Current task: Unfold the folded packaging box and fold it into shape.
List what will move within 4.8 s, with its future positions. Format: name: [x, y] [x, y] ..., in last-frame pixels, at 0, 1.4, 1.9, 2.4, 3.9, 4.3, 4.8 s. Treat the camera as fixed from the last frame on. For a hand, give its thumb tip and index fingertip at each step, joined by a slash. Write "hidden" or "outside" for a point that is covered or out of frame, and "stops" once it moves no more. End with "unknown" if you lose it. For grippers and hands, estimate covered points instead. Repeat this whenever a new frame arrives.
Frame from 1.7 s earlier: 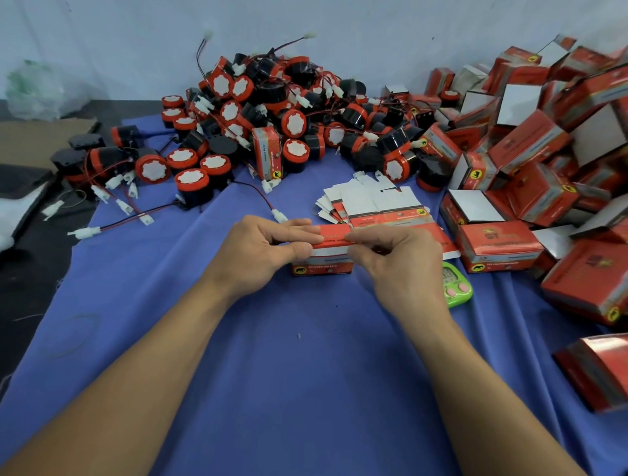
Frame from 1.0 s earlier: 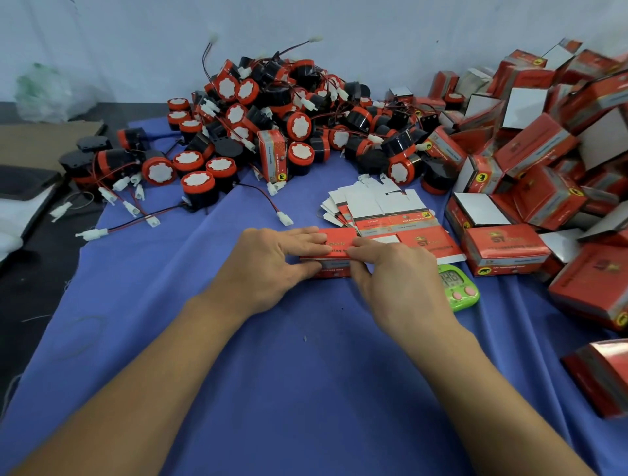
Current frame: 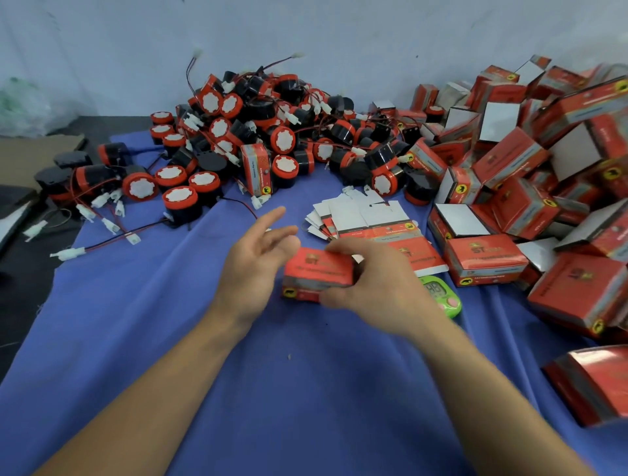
red packaging box: [385, 234] [316, 222] [304, 218] [299, 227] [287, 252] [296, 255] [300, 259]
left hand: [303, 243]/[287, 212] [266, 224]/[278, 232] [275, 237]/[291, 225] [297, 254]/[304, 239] [269, 245]/[284, 223] [285, 238]/[303, 226] [284, 228]/[305, 211]
right hand: [322, 297]/[323, 252] [363, 215]/[362, 199] [304, 262]/[306, 207] [293, 272]/[295, 242] [317, 227]/[315, 232] [317, 241]/[304, 231] [321, 231]/[308, 225]

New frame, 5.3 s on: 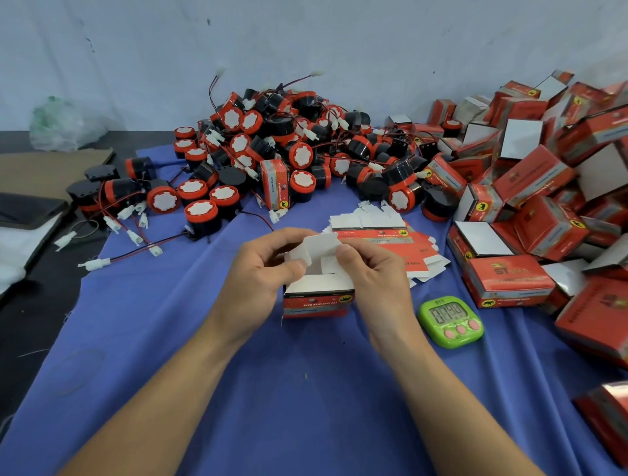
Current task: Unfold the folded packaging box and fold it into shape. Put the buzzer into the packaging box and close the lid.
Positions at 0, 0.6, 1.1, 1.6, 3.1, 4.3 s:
red packaging box: [318, 280] [319, 290] [326, 289] [314, 247] [300, 247] [295, 243]
left hand: [302, 259]/[319, 234] [302, 269]/[324, 259] [312, 268]/[326, 248] [308, 248]/[313, 229] [299, 287]/[291, 244] [307, 278]/[283, 227]
right hand: [341, 245]/[325, 240] [339, 261]/[328, 258] [334, 266]/[333, 254] [337, 258]/[330, 225] [390, 196]/[392, 165] [352, 281]/[327, 290]

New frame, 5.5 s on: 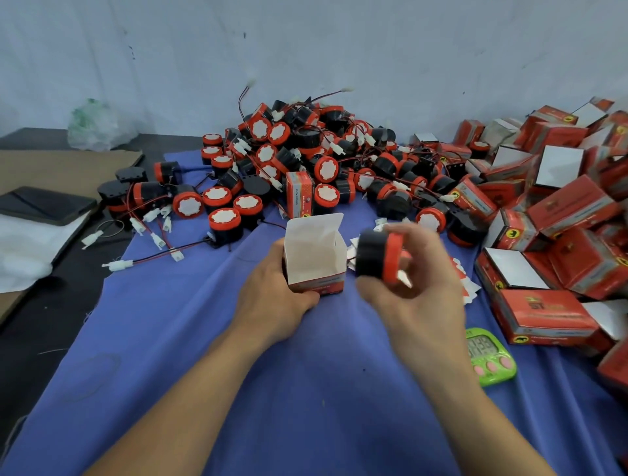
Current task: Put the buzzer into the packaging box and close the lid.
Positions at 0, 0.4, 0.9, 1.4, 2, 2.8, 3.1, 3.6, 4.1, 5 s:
red packaging box: [315, 258] [322, 262] [322, 266] [319, 253] [323, 254] [324, 268] [325, 269] stops
red and black buzzer: [380, 257] [353, 173] [343, 177] [309, 272] [309, 273] [311, 273] stops
left hand: [313, 293]/[298, 243] [317, 300]/[308, 250] [317, 302]/[311, 258] [319, 299]/[316, 262] [327, 288]/[321, 254] [328, 281]/[321, 256] [331, 283]/[321, 258] [338, 276]/[320, 265] [340, 277]/[315, 267] [331, 279]/[322, 261]
right hand: [358, 283]/[381, 231] [336, 203]/[385, 151] [320, 214]/[335, 144] [305, 279]/[315, 266] [338, 294]/[306, 287] [345, 282]/[336, 286] [345, 278]/[347, 287] [345, 294]/[344, 316] [342, 276]/[339, 277] [346, 268]/[345, 284]

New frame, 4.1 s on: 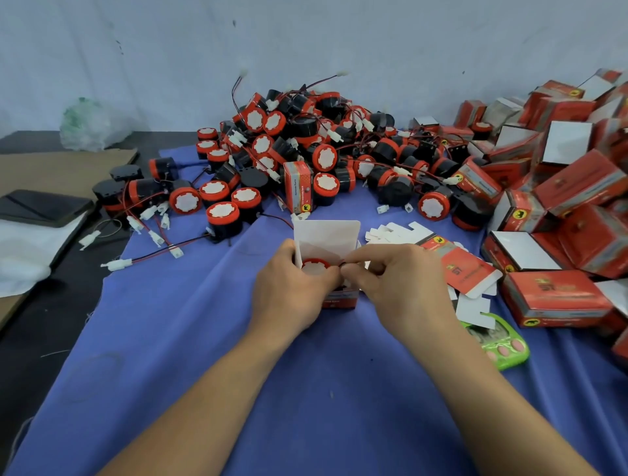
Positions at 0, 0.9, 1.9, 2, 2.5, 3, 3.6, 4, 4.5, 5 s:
red packaging box: [327, 264] [329, 264] [337, 267] [336, 268] [337, 269] [335, 275] [335, 284] [336, 288] [336, 290] [342, 285]
red and black buzzer: [314, 269] [316, 268] [323, 274] [322, 273] [322, 272] [323, 278] hidden hidden hidden hidden
left hand: [343, 266]/[317, 258] [334, 269]/[324, 251] [347, 275]/[333, 248] [346, 275]/[333, 250] [348, 270]/[329, 250] [324, 268]/[334, 251] [314, 269]/[331, 254] [308, 274]/[335, 264] [331, 292]/[337, 261] [336, 304]/[338, 237]
right hand: [345, 265]/[342, 267] [349, 257]/[349, 274] [365, 274]/[363, 264] [363, 272]/[359, 262] [371, 258]/[343, 256] [353, 268]/[344, 254] [351, 265]/[339, 254] [354, 281]/[334, 265] [346, 286]/[335, 261] [345, 281]/[341, 258]

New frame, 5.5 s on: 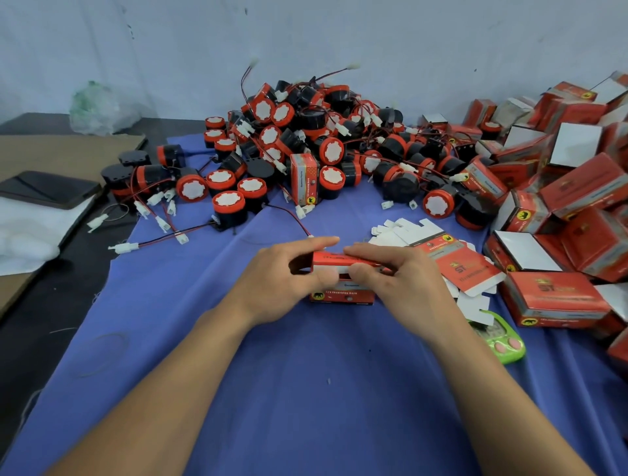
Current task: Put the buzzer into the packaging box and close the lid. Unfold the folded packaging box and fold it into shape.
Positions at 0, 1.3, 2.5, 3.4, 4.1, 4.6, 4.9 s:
red packaging box: [342, 277] [358, 288] [349, 281] [358, 280] outside stops
red packaging box: [453, 261] [453, 261] [453, 261] [453, 261] [438, 257] [366, 234] [349, 233]
left hand: [339, 278]/[341, 240] [339, 286]/[347, 257] [344, 264]/[344, 260] [356, 285]/[351, 258] [328, 271]/[341, 257] [322, 257]/[319, 216] [319, 244]/[329, 242]
right hand: [352, 264]/[346, 249] [355, 289]/[343, 263] [365, 275]/[354, 248] [346, 315]/[344, 263] [376, 276]/[408, 239] [376, 238]/[367, 255] [384, 229]/[365, 230]

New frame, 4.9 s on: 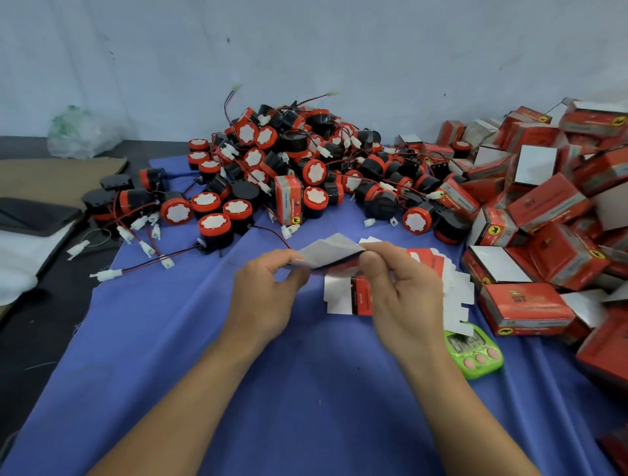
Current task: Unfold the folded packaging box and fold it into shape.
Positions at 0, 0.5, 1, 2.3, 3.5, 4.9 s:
red packaging box: [334, 254] [339, 261] [318, 255] [322, 280] [334, 300] [323, 263]
left hand: [305, 264]/[314, 263] [329, 310]/[345, 288] [316, 273]/[324, 260] [313, 268]/[328, 251] [310, 297]/[340, 287] [320, 305]/[312, 262]
right hand: [366, 250]/[349, 251] [363, 273]/[349, 241] [320, 281]/[323, 269] [337, 273]/[321, 265] [362, 295]/[333, 276] [329, 287]/[321, 279]

